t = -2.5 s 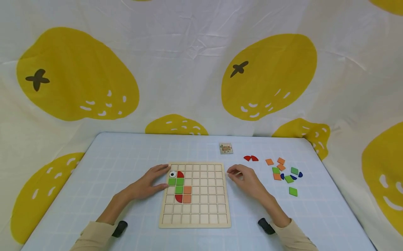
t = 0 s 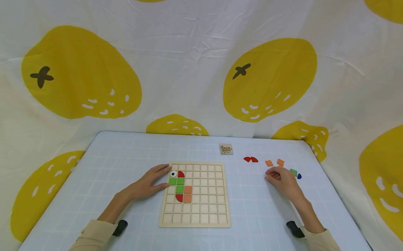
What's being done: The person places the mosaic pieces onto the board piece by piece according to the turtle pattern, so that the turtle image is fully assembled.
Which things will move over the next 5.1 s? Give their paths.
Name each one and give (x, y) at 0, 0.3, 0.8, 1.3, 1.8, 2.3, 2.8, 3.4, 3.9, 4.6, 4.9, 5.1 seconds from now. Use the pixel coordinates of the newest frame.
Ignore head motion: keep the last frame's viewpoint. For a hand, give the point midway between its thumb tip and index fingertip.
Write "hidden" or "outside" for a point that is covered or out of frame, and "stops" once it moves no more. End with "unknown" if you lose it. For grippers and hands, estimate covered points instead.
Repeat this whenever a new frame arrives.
orange square tile: (269, 176) (261, 174) (249, 172) (237, 171) (223, 173) (210, 179) (200, 185) (196, 190) stops
right hand: (267, 178) (260, 175) (249, 173) (236, 172) (222, 175) (209, 180) (199, 186) (195, 191) (196, 190) (215, 182) (226, 178) (234, 176)

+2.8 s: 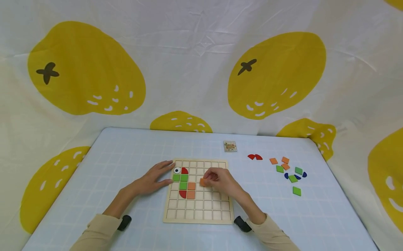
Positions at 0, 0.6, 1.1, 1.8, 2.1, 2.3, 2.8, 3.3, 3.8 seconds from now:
right hand: (203, 183) (199, 187) (200, 187) (219, 179) (230, 175) (238, 174) (258, 173) (277, 178) (291, 188)

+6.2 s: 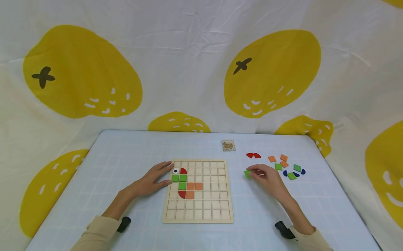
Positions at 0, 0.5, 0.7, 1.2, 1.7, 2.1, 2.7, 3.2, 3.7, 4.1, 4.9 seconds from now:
green square tile: (248, 174) (232, 176) (225, 178) (212, 184) (202, 191) (199, 195) stops
right hand: (248, 174) (231, 176) (225, 178) (211, 184) (201, 192) (198, 196) (200, 194) (214, 186) (229, 178) (243, 173) (264, 167)

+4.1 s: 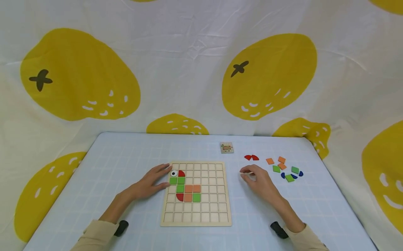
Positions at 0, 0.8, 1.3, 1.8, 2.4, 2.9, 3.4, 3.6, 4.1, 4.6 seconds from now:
green square tile: (276, 169) (276, 169) (276, 169) (277, 169) (276, 168) (271, 171) (262, 172) (258, 172) (247, 175) (233, 177)
right hand: (241, 176) (262, 169) (270, 171) (274, 171) (276, 171) (272, 171) (263, 173) (259, 173) (247, 175) (234, 178)

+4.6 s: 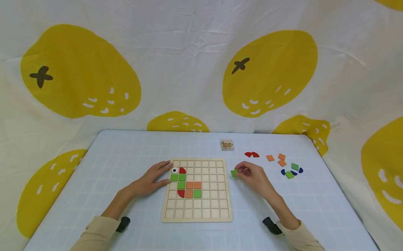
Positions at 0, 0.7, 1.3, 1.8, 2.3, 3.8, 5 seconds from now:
green square tile: (234, 174) (217, 178) (207, 184) stops
right hand: (235, 174) (217, 179) (207, 185) (206, 187) (211, 182) (257, 161) (267, 158)

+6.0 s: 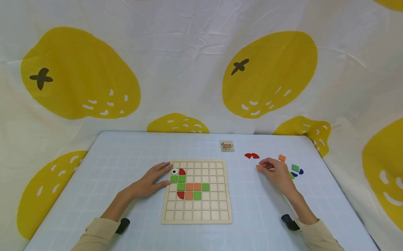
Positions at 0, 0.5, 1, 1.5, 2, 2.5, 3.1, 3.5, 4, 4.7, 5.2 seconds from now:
orange square tile: (259, 167) (247, 173) (233, 178) (218, 184) (207, 193) stops
right hand: (260, 167) (248, 174) (232, 179) (217, 186) (206, 194) (205, 197) (214, 189) (226, 182) (242, 175) (260, 167) (275, 163)

